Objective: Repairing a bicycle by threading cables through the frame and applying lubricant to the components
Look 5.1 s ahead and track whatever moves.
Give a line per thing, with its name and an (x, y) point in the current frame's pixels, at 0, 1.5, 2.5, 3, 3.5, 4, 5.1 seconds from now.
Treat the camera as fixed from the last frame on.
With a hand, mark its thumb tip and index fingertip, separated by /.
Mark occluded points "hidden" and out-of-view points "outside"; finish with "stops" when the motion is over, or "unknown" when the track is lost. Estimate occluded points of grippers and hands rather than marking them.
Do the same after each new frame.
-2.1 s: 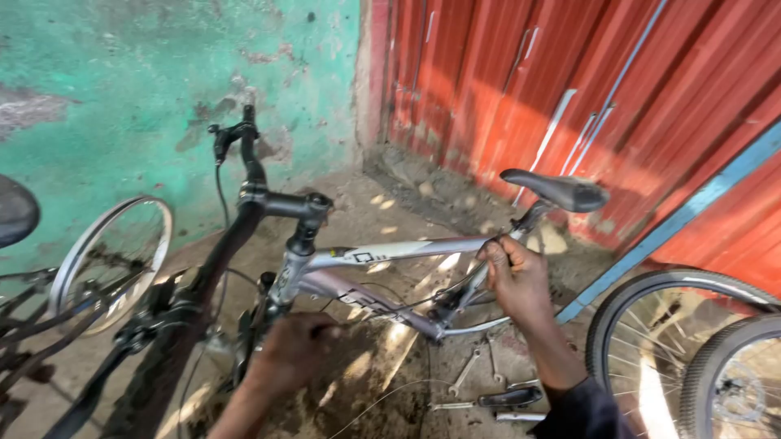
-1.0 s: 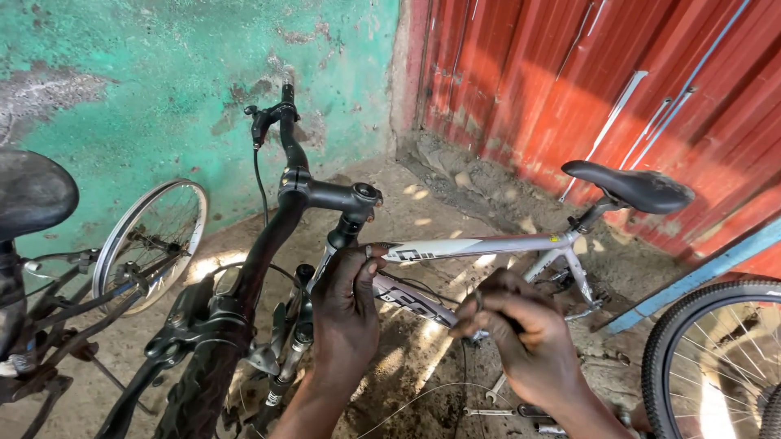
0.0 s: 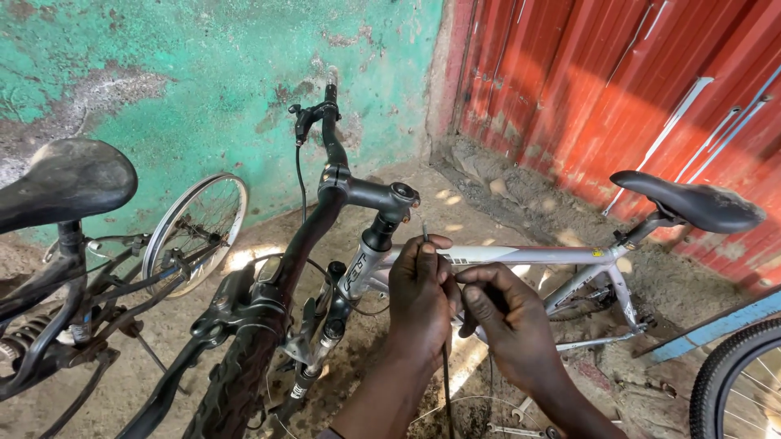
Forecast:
short black cable housing: (445, 360) (516, 338) (511, 349) (472, 403) (423, 329) (456, 323) (475, 367)
left hand: (427, 246)/(448, 244) (503, 215)/(513, 198) (516, 272)/(533, 257) (450, 268)/(456, 256) (402, 296)/(412, 303) (375, 301)/(391, 302) (441, 354)/(459, 325)
right hand: (464, 298)/(457, 282) (550, 238)/(532, 249) (551, 264)/(530, 256) (547, 261)/(539, 274) (458, 374)/(448, 365) (548, 343)/(540, 336) (520, 317)/(500, 335)

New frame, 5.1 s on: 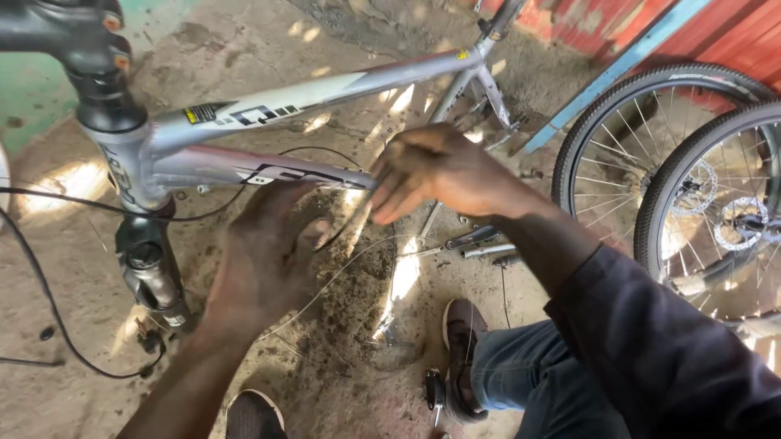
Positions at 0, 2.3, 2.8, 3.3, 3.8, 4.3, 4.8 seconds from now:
short black cable housing: (344, 227) hidden hidden hidden (434, 263) (431, 275) (400, 264)
black crank arm: (473, 237) (473, 237) (485, 224) (524, 235) (555, 261) (550, 264) (542, 267)
right hand: (386, 148)/(367, 179) (460, 265)/(469, 255) (467, 254)/(472, 234) (506, 260)/(525, 255) (556, 288)/(565, 278) (521, 297)/(523, 296) (424, 291)/(418, 303)

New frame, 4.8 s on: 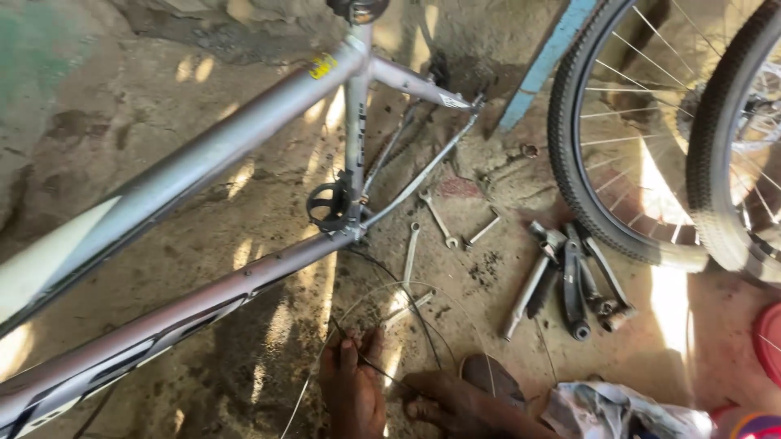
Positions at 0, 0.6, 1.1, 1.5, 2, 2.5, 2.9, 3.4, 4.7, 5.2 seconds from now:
yellow oil bottle with red cap: hidden hidden (300, 305) (298, 243) (326, 265) (457, 334) (456, 348) (461, 342) (439, 349) (435, 358)
white-grey rag: (616, 412) (616, 412) (616, 412) (616, 412) (616, 412) (616, 412) (616, 412) (626, 277) (488, 372) (465, 343)
short black cable housing: (372, 363) (445, 321) (492, 294) stops
thin silver inner cable: (390, 285) (448, 308) (419, 331) (432, 322) (453, 307) (497, 291) stops
left hand: (347, 343)/(350, 335) (345, 402)/(336, 402) (315, 397)/(292, 388) (300, 280)/(285, 261) (310, 277)/(316, 266) (430, 333)/(445, 337) (430, 332)/(448, 336) (431, 334)/(456, 332) (420, 336)/(429, 333) (414, 332)/(432, 347)
right hand: (407, 411)/(410, 411) (502, 286)/(505, 279) (437, 335)/(437, 321) (411, 357)/(411, 353) (442, 339)/(441, 338) (468, 361)/(471, 325) (591, 365)/(601, 360) (653, 310)/(652, 317) (476, 373)/(477, 340) (486, 412)/(475, 365)

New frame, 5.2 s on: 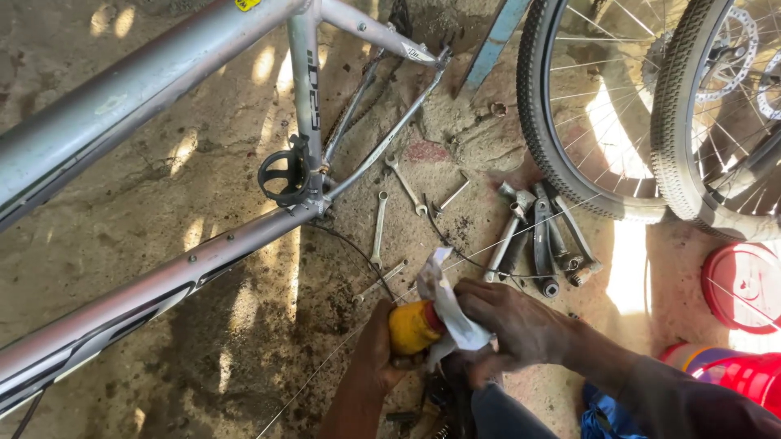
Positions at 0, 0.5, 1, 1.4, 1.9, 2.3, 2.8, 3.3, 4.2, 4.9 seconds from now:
yellow oil bottle with red cap: (415, 327) (414, 308) (393, 299) (403, 300) (381, 272) (411, 245) (422, 284) (431, 297) (410, 324) (452, 292)
white-grey rag: (451, 315) (450, 325) (424, 286) (441, 317) (448, 289) (438, 270) (489, 287) (571, 376) stops
left hand: (391, 302)/(411, 316) (389, 299)/(396, 300) (373, 291)/(380, 284) (388, 297)/(393, 296) (348, 288)/(382, 269) (411, 286)/(406, 255) (406, 303)/(423, 258) (441, 331)/(425, 274) (410, 358)/(405, 307) (351, 228)/(345, 218)
right hand: (472, 380)/(458, 332) (451, 284)/(463, 288) (429, 296)/(433, 278) (437, 252)/(435, 266) (499, 254)/(484, 273) (420, 278)/(445, 250) (509, 249)/(516, 255) (495, 273)/(491, 289) (447, 307)/(465, 316) (451, 304)/(459, 284)

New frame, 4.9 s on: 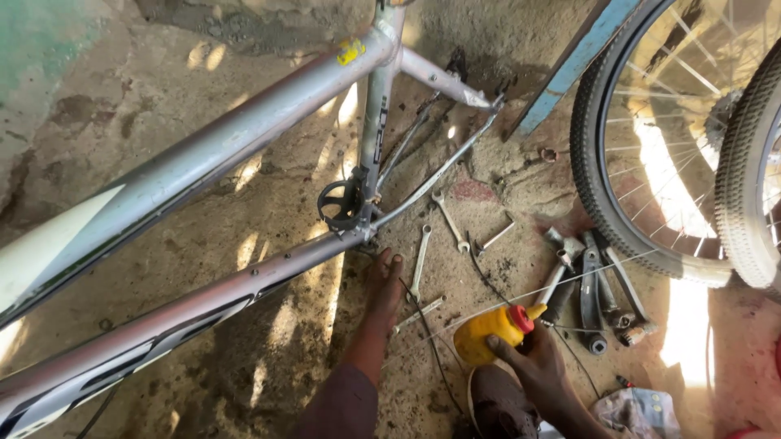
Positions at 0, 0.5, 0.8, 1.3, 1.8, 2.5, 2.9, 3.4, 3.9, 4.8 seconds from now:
yellow oil bottle with red cap: (493, 333) (491, 321) (498, 318) (484, 365) (497, 323) (519, 394) outside outside outside outside
long black cable housing: (364, 252) (286, 254) (271, 250) (293, 256) (343, 280) (55, 436) hidden hidden outside outside
left hand: (398, 259)/(392, 249) (348, 299)/(351, 302) (381, 338)/(390, 333) (433, 372)/(429, 385) (373, 345)/(373, 353) outside unknown
right hand: (492, 345)/(500, 326) (495, 330)/(500, 307) (485, 334)/(509, 301) (472, 375)/(483, 347) (484, 321)/(505, 298) outside/(478, 329) outside outside outside outside

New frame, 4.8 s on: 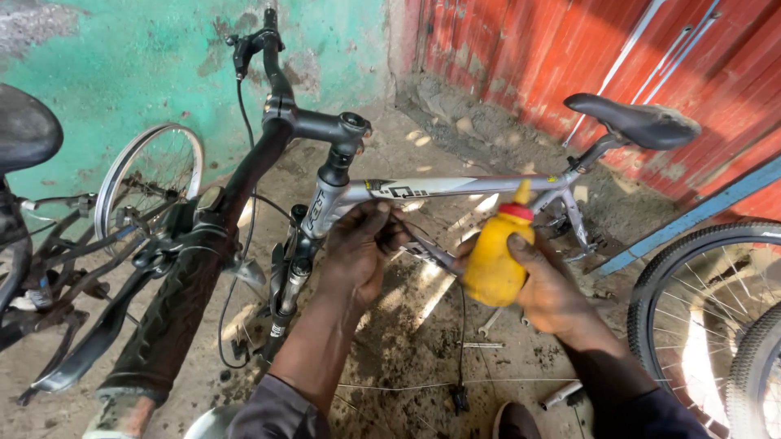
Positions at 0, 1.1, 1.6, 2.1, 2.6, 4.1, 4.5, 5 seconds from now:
yellow oil bottle with red cap: (498, 256) (491, 180) (519, 163) (553, 157) (530, 165) (585, 151) stops
long black cable housing: (421, 241) (422, 228) (434, 277) (450, 306) (445, 319) (483, 304) stops
left hand: (381, 204)/(385, 207) (412, 196)/(427, 176) (426, 200)/(435, 195) (467, 223)/(453, 215) (458, 210)/(456, 224) (499, 236)/(509, 244) (500, 239)/(509, 246) (499, 243)/(509, 247)
right hand: (518, 239)/(490, 229) (516, 176)/(505, 170) (546, 161)/(533, 150) (582, 139)/(555, 125) (537, 168)/(534, 141) (608, 134)/(586, 114) (607, 134)/(587, 121) (604, 133)/(583, 114)

